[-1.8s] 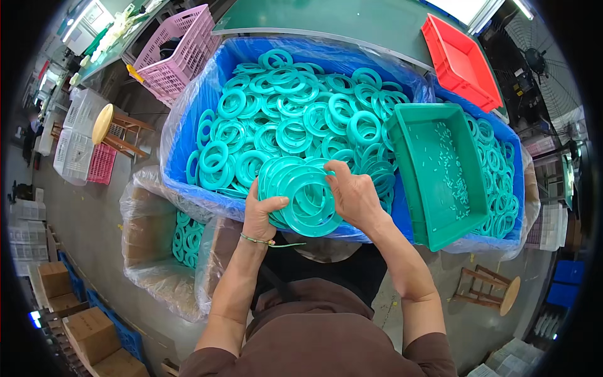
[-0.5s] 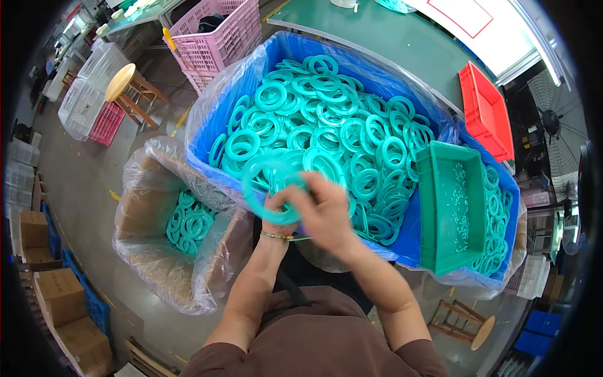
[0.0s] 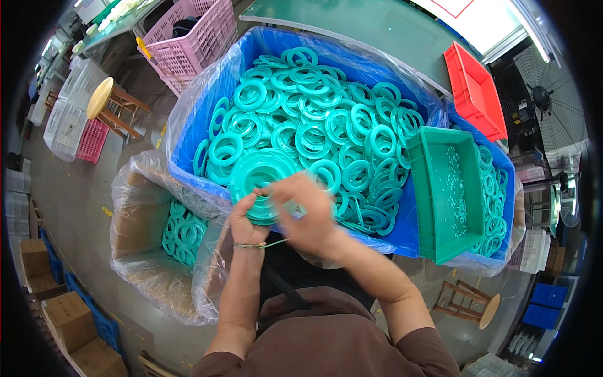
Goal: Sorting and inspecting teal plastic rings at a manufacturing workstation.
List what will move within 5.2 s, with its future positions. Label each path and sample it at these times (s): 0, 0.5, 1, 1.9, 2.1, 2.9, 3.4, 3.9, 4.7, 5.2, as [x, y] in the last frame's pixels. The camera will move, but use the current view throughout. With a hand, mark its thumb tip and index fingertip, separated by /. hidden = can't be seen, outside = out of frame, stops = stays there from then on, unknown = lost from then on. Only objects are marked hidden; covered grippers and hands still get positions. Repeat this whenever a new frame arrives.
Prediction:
stack of teal plastic rings: [264, 184] [253, 190] [281, 185] [305, 192] [303, 196] [314, 201] [256, 199] [192, 215] [227, 202] [243, 180]
small bunch of teal rings: hidden [316, 187] [346, 158] hidden hidden hidden hidden hidden hidden hidden
left hand: [252, 199]/[254, 191] [245, 199]/[239, 183] [281, 192]/[263, 174] [293, 210]/[275, 178] [296, 214]/[266, 178] [300, 217]/[282, 180] [239, 218]/[238, 195] [185, 236]/[186, 222] [218, 225]/[206, 201] [150, 245]/[141, 247]
right hand: [276, 202]/[273, 189] [324, 180]/[322, 167] [342, 170]/[345, 156] [370, 204]/[376, 189] [347, 208]/[348, 190] [352, 204]/[362, 199] [345, 168]/[335, 161] [223, 228]/[213, 217] [256, 201]/[256, 201] [258, 194]/[260, 195]

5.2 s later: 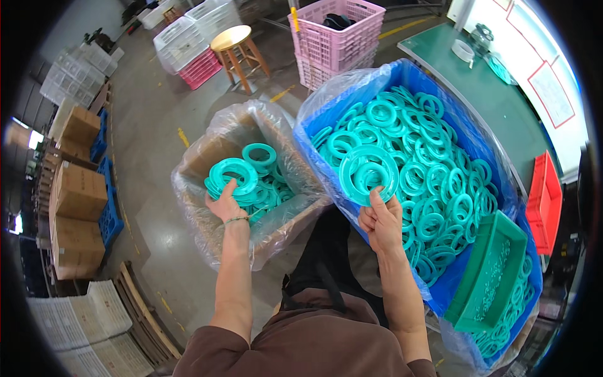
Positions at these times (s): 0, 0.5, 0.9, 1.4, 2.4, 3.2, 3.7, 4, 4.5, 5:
stack of teal plastic rings: [368, 175] [321, 192] [348, 188] [332, 197] [338, 204] [356, 215] [359, 213] [359, 227] [359, 220] [366, 237]
teal plastic ring: hidden hidden hidden hidden hidden [370, 211] [377, 213] [372, 244] [369, 232] [364, 264]
left hand: [231, 181]/[218, 179] [308, 200]/[294, 170] [337, 201]/[322, 167] [327, 208]/[310, 181] [335, 215]/[321, 182] [346, 231]/[342, 194] [357, 231]/[342, 191] [349, 242]/[353, 194] [356, 231]/[346, 191] [352, 255]/[365, 206]
right hand: [375, 192]/[374, 194] [351, 206]/[349, 206] [377, 209]/[390, 196] [370, 208]/[371, 202] [377, 216]/[375, 209] [388, 222]/[389, 219] [388, 233]/[382, 233] [386, 231]/[379, 235] [391, 239]/[379, 244] [390, 247]/[376, 264]

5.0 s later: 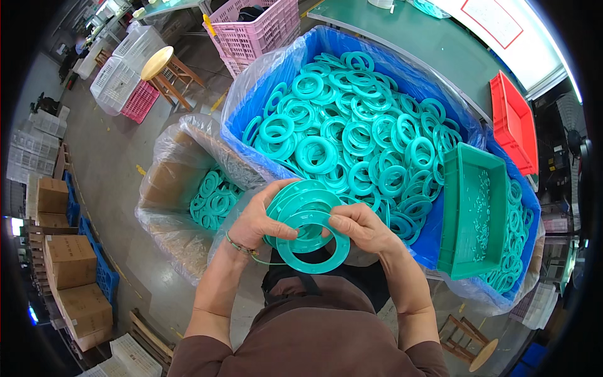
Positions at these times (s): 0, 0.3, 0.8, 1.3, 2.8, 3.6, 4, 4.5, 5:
stack of teal plastic rings: [305, 215] [302, 211] [256, 206] [176, 204] [220, 207] [220, 204] [227, 203] [238, 202] [248, 222]
teal plastic ring: [313, 242] [308, 240] [269, 231] [209, 190] hidden hidden hidden hidden hidden
teal plastic ring: hidden hidden hidden hidden hidden hidden [241, 200] [251, 197] [265, 237]
left hand: [296, 237]/[299, 183] [291, 231]/[295, 182] [245, 221]/[243, 183] [173, 207]/[160, 195] [212, 218]/[201, 195] [202, 213]/[209, 205] [225, 217]/[212, 194] [238, 211]/[218, 189] [249, 238]/[240, 192]
right hand: [332, 218]/[327, 238] [320, 220]/[326, 215] [307, 190]/[302, 184] [288, 192]/[277, 192] [258, 207]/[259, 196] [253, 209]/[250, 202] [268, 198]/[269, 203] [274, 215]/[271, 215] [279, 208]/[278, 227]

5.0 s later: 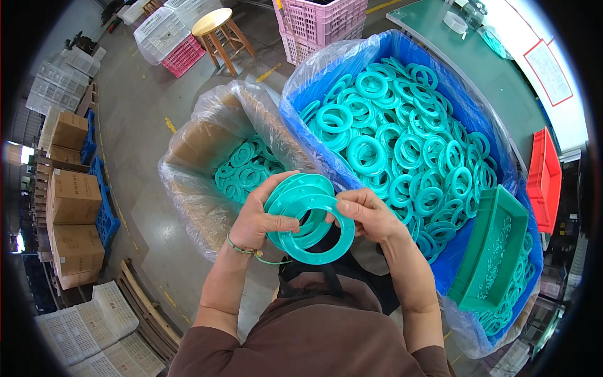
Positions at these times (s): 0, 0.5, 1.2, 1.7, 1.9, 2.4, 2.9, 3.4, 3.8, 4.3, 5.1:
stack of teal plastic rings: [301, 209] [286, 197] [186, 154] [269, 174] [287, 185] [300, 186] [301, 208] [299, 201] [255, 181] [253, 185] [289, 210]
teal plastic ring: [317, 229] [294, 227] [220, 172] hidden hidden hidden hidden hidden hidden hidden hidden
left hand: [301, 227]/[297, 175] [285, 204]/[279, 165] [197, 151]/[167, 145] [256, 176]/[256, 167] [283, 193]/[275, 170] [299, 196]/[283, 162] [300, 219]/[301, 168] [298, 202]/[295, 161] [256, 178]/[239, 145] [237, 176]/[237, 146] [288, 203]/[295, 167]
right hand: [340, 203]/[331, 221] [316, 216]/[321, 207] [326, 191]/[315, 190] [302, 195]/[300, 188] [314, 188]/[316, 184] [329, 194]/[324, 196] [339, 195]/[330, 206] [325, 217]/[334, 201] [346, 173]/[337, 164] [329, 184]/[319, 183] [311, 224]/[312, 210]

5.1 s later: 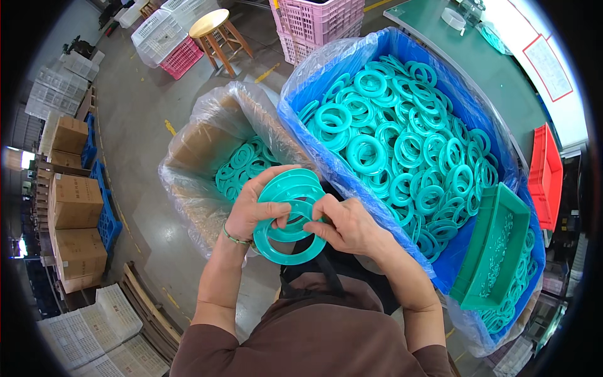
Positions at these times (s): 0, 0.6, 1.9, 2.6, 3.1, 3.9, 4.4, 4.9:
stack of teal plastic rings: [290, 212] [208, 161] [297, 209] [293, 213] [271, 187] [224, 169] [298, 197] [300, 210]
left hand: [289, 206]/[295, 168] [209, 152]/[196, 135] [302, 214]/[299, 170] [294, 209]/[301, 173] [260, 178]/[258, 154] [211, 154]/[206, 143] [282, 202]/[287, 164] [289, 213]/[287, 169]
right hand: [312, 226]/[313, 212] [334, 198]/[324, 195] [324, 210]/[313, 231] [313, 228]/[321, 213] [346, 200]/[338, 197] [327, 205]/[322, 205] [329, 199]/[323, 206] [335, 202]/[320, 211]

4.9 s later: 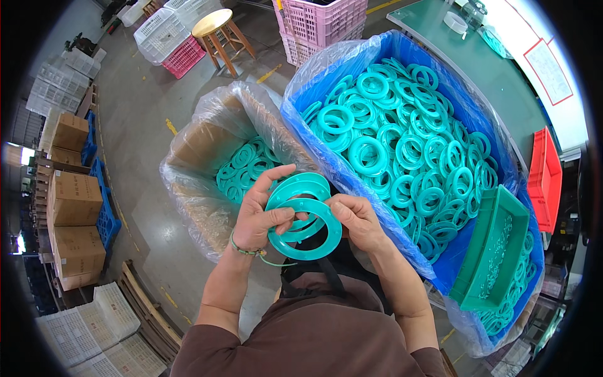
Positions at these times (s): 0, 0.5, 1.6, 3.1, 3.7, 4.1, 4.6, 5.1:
stack of teal plastic rings: [301, 209] [307, 215] [311, 199] [237, 182] [282, 204] [279, 204] [272, 205] [190, 169]
teal plastic ring: hidden hidden hidden [237, 182] [302, 206] [299, 213] [289, 219] [244, 158]
left hand: [291, 212]/[289, 168] [301, 218]/[302, 170] [291, 193]/[297, 162] [209, 196]/[209, 180] [274, 197]/[277, 173] [276, 201]/[272, 171] [270, 202]/[266, 176] [200, 165]/[191, 153]
right hand: [337, 202]/[321, 211] [326, 224]/[323, 230] [509, 254]/[517, 250] [272, 202]/[268, 197] [332, 186]/[321, 197] [338, 192]/[326, 209] [315, 214]/[319, 202] [342, 189]/[331, 181]

